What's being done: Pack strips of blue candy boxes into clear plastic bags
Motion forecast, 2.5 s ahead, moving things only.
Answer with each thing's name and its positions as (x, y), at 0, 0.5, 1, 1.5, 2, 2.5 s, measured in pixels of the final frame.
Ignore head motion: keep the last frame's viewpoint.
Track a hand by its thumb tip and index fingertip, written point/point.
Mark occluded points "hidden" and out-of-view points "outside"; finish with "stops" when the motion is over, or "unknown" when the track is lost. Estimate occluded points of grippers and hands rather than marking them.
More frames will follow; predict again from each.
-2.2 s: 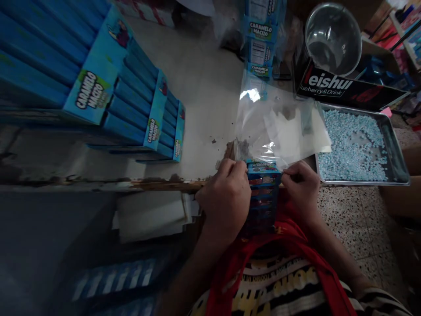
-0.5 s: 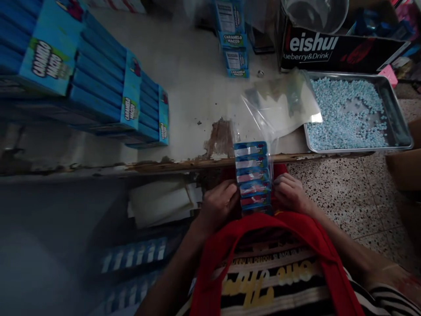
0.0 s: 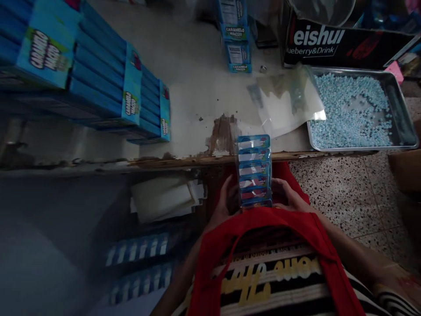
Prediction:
strip of blue candy boxes: (254, 172) (247, 140) (250, 138) (246, 136) (245, 135) (247, 140)
clear plastic bag: (253, 162) (248, 138) (250, 138) (246, 138) (246, 139) (247, 143)
left hand: (244, 206)/(233, 178) (244, 178)/(230, 152) (247, 173)/(234, 159) (230, 175)/(231, 174) (239, 179)/(221, 173) (231, 103)/(230, 103)
right hand: (272, 208)/(270, 181) (257, 182)/(264, 148) (260, 172)/(262, 158) (262, 176)/(266, 160) (272, 182)/(276, 157) (265, 112)/(265, 107)

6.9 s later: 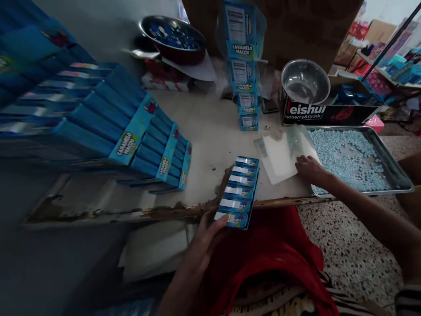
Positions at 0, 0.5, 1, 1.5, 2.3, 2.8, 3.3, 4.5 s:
strip of blue candy boxes: (238, 192) (237, 217) (240, 213) (240, 213) (235, 211) (237, 212) (237, 215) (254, 225)
clear plastic bag: (284, 154) (281, 162) (233, 152) (236, 160) (225, 148) (226, 155) (233, 168) (254, 206)
left hand: (227, 213)/(221, 207) (241, 256)/(227, 225) (201, 187)/(198, 185) (225, 173)/(226, 177) (215, 185)/(219, 186) (215, 204)/(209, 207) (214, 201)/(203, 203) (233, 247)/(236, 246)
right hand: (302, 171)/(301, 170) (287, 173)/(296, 170) (252, 148)/(258, 158) (249, 174)/(254, 178) (249, 186)/(248, 194) (253, 191)/(250, 193) (250, 194)/(245, 194) (277, 244)/(285, 251)

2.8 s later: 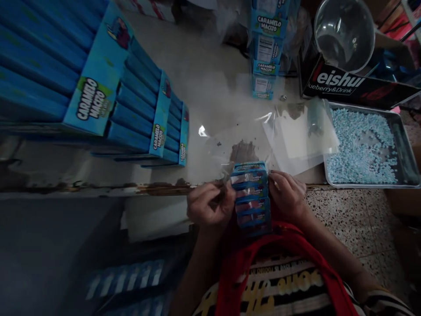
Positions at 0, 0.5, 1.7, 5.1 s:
strip of blue candy boxes: (251, 198) (250, 199) (263, 207) (238, 70)
clear plastic bag: (240, 132) (246, 148) (263, 189) (238, 67)
left hand: (227, 187)/(222, 193) (224, 183)/(211, 183) (242, 226)/(244, 224) unknown
right hand: (272, 179)/(268, 180) (270, 182)/(263, 182) (291, 231)/(296, 237) (304, 172)/(297, 156)

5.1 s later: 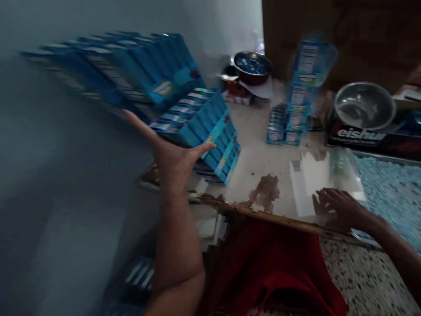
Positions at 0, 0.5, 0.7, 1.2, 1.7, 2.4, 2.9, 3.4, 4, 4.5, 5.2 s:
strip of blue candy boxes: hidden hidden (250, 182) (267, 213) (273, 237) (273, 237) (273, 230) (274, 230) (275, 237) (275, 236) (283, 205)
clear plastic bag: (319, 183) (322, 177) (319, 180) (300, 170) (275, 172) (277, 170) (268, 165) (267, 167) (277, 191) (278, 226) (282, 205)
right hand: (326, 214)/(317, 195) (331, 202)/(330, 203) (327, 201)/(332, 197) (288, 181)/(289, 184) (281, 177)/(281, 182) (291, 199)/(288, 202) (292, 204)/(287, 206) (291, 219)/(284, 214) (293, 251)/(291, 248) (290, 298)/(294, 247) (289, 249)/(292, 223)

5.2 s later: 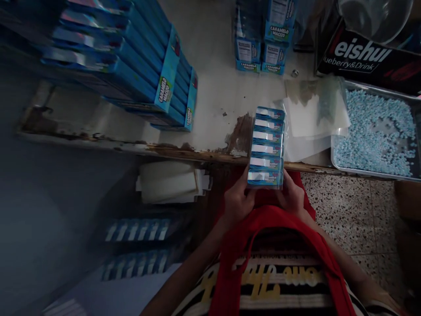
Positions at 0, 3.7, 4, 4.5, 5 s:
strip of blue candy boxes: (267, 147) outside stops
strip of blue candy boxes: (112, 53) (223, 130) (245, 157) (254, 179) (251, 168)
clear plastic bag: (268, 146) outside stops
clear plastic bag: (312, 114) (317, 117) (289, 95) (254, 118) (239, 101)
left hand: (256, 184)/(255, 166) (236, 161)/(147, 111) (258, 187)/(205, 169) (245, 207)/(241, 180) (237, 118)/(238, 112)
right hand: (275, 186)/(278, 163) (323, 113)/(329, 117) (283, 105)/(279, 106) (255, 129)/(257, 133) (240, 118)/(242, 126)

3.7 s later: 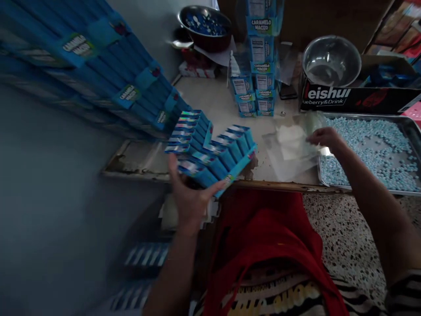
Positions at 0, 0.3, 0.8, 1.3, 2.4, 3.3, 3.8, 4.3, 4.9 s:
strip of blue candy boxes: (217, 160) (239, 181) (248, 201) (242, 189) (240, 187) (241, 190) (241, 189) (244, 193) (252, 195)
clear plastic bag: (296, 142) (270, 130) (244, 149) (233, 139) (240, 146) (230, 130) (227, 130) (229, 137) (250, 141)
left hand: (227, 183)/(170, 153) (250, 208)/(206, 192) (237, 228)/(238, 202) (231, 150)/(234, 146) (230, 164)/(233, 168) (222, 191)/(225, 190) (226, 177)/(227, 179) (234, 185)/(235, 189) (235, 188)/(238, 188)
right hand: (304, 138)/(310, 141) (269, 137)/(266, 138) (247, 157)/(249, 160) (236, 151)/(238, 156) (261, 163)/(261, 166) (255, 188)/(254, 185) (259, 176)/(258, 178) (261, 177)/(262, 186) (271, 193)/(268, 196)

